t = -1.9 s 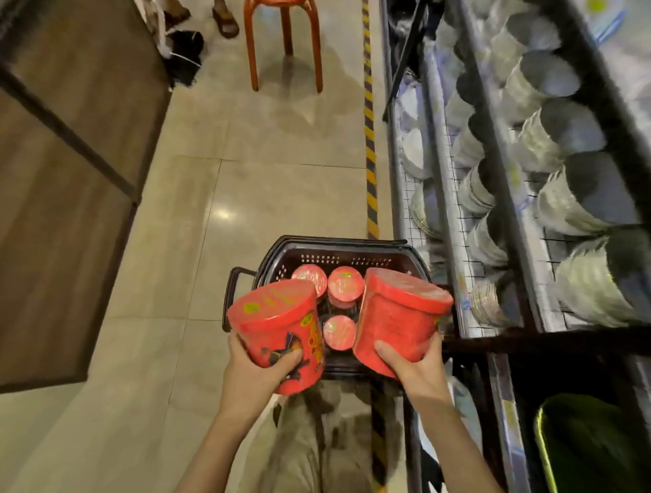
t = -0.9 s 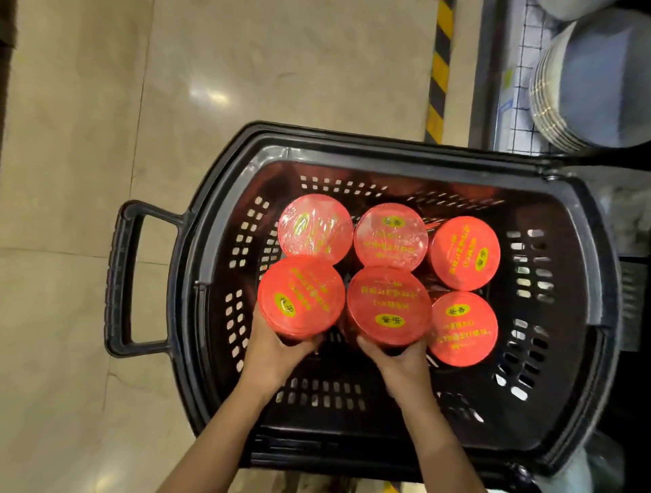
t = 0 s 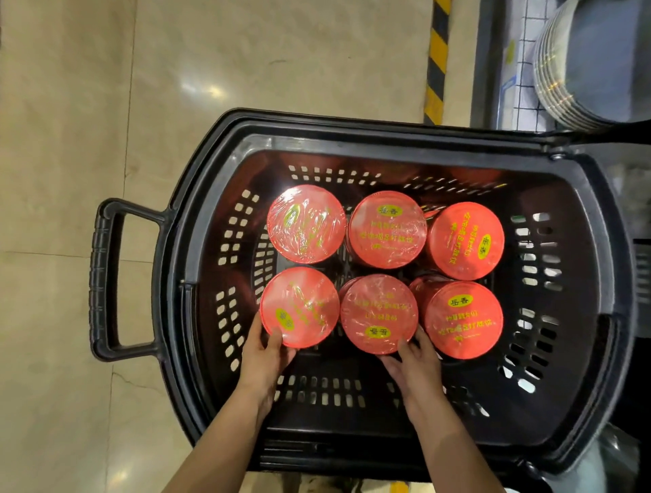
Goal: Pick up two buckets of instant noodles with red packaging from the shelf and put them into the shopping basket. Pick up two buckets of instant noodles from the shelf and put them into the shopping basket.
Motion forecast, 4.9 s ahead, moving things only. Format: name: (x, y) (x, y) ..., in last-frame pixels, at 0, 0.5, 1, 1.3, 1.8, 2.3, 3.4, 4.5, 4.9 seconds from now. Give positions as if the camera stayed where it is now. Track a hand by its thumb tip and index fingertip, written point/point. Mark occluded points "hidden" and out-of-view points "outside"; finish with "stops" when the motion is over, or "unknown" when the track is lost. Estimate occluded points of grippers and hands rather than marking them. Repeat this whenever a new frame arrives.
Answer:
red instant noodle bucket: (300, 307) (306, 320) (306, 320) hidden hidden hidden hidden hidden hidden
left hand: (282, 322)/(274, 298) (287, 338)/(262, 322) outside/(355, 436) unknown
right hand: (398, 336)/(405, 319) (392, 342)/(411, 325) outside unknown

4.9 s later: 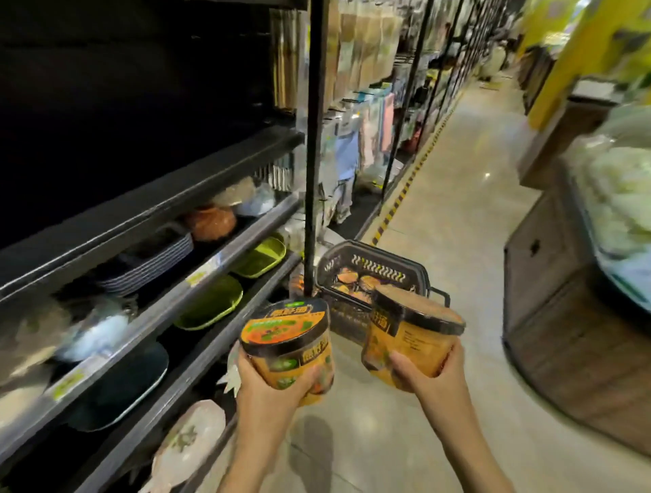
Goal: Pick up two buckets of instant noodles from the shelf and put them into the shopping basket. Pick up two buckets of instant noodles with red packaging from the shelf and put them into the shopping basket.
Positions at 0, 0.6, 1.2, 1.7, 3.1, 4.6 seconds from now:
yellow noodle bucket with green label: (289, 348) (352, 235) (374, 228) (374, 256) (375, 275) (388, 192)
yellow noodle bucket with black rim: (410, 337) (419, 266) (423, 251) (404, 273) (401, 292) (401, 197)
left hand: (320, 366)/(253, 331) (370, 247)/(329, 236) (384, 233)/(355, 227) (382, 264)/(362, 254) (370, 275)/(367, 273) (366, 182)/(361, 177)
right hand: (384, 352)/(428, 322) (404, 267)/(435, 264) (412, 245)/(436, 249) (392, 268)/(413, 271) (404, 290)/(405, 290) (392, 182)/(395, 177)

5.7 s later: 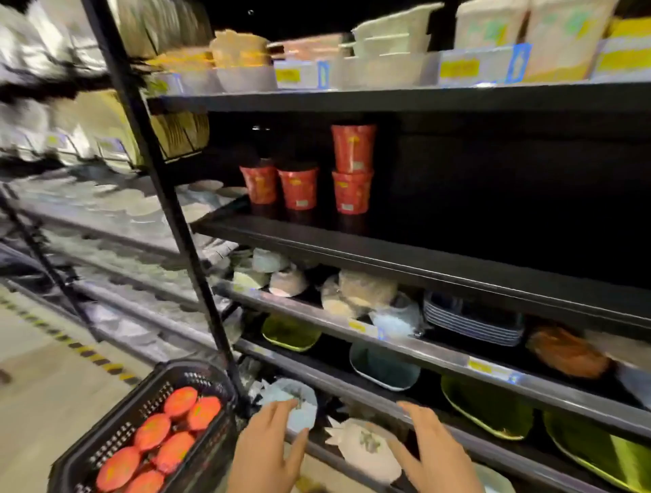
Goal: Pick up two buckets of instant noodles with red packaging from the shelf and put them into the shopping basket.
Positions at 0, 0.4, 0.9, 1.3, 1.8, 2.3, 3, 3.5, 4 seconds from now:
red instant noodle bucket: (259, 184) (259, 184) (259, 184) (260, 175) (257, 173) (210, 191) (59, 365) (26, 410) (70, 433)
red instant noodle bucket: (298, 188) (298, 188) (298, 188) (300, 183) (301, 186) (280, 203) (174, 318) (120, 359) (149, 400)
left hand: (307, 439)/(303, 422) (267, 308)/(264, 289) (249, 204)/(243, 194) (272, 192)/(245, 172) (269, 185)/(247, 169) (229, 207)/(199, 189) (100, 366)/(43, 383) (55, 402)/(9, 433) (95, 423)/(56, 452)
right hand: (380, 422)/(388, 383) (311, 319)/(323, 297) (283, 206)/(300, 187) (275, 192)/(321, 176) (281, 194)/(318, 175) (256, 212)/(289, 197) (145, 348)/(182, 304) (89, 376)/(131, 346) (131, 422)/(152, 389)

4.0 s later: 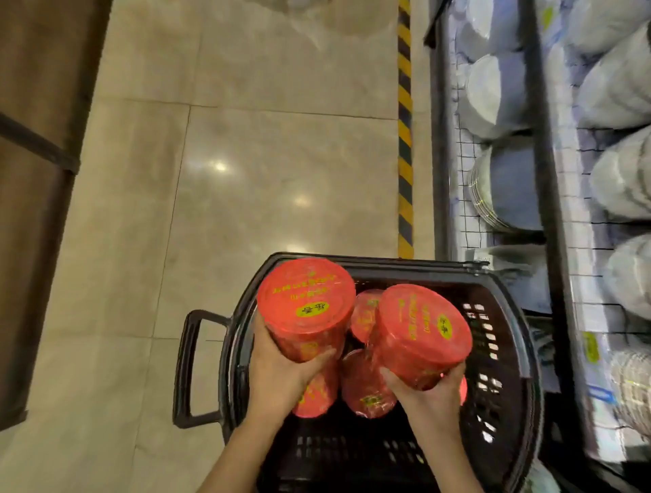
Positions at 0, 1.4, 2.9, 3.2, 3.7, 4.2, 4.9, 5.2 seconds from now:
red instant noodle bucket: (418, 336) (390, 322) (396, 326) stops
left hand: (342, 354)/(275, 292) (297, 331)/(280, 311) unknown
right hand: (375, 374)/(440, 334) (412, 341)/(421, 320) unknown

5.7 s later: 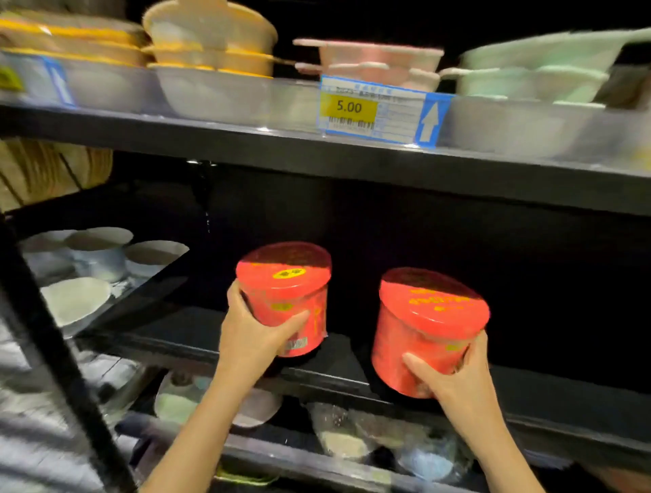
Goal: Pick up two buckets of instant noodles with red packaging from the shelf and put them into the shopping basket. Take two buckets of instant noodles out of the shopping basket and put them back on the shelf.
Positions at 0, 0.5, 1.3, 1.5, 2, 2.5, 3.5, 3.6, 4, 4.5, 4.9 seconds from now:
red instant noodle bucket: (287, 297) outside outside outside outside outside outside outside outside stops
red instant noodle bucket: (427, 330) outside outside outside outside outside outside outside outside stops
left hand: (308, 315)/(254, 273) outside outside outside outside outside outside outside outside outside outside
right hand: (401, 358)/(447, 308) outside outside outside outside outside outside outside outside outside outside

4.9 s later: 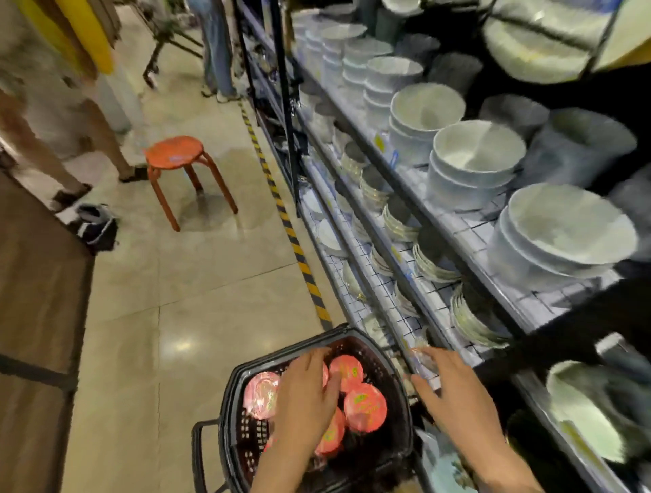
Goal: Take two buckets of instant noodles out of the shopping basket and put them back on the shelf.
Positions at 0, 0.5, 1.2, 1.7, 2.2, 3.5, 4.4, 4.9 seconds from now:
left hand: (340, 369)/(332, 353) outside unknown
right hand: (409, 369)/(415, 343) outside unknown

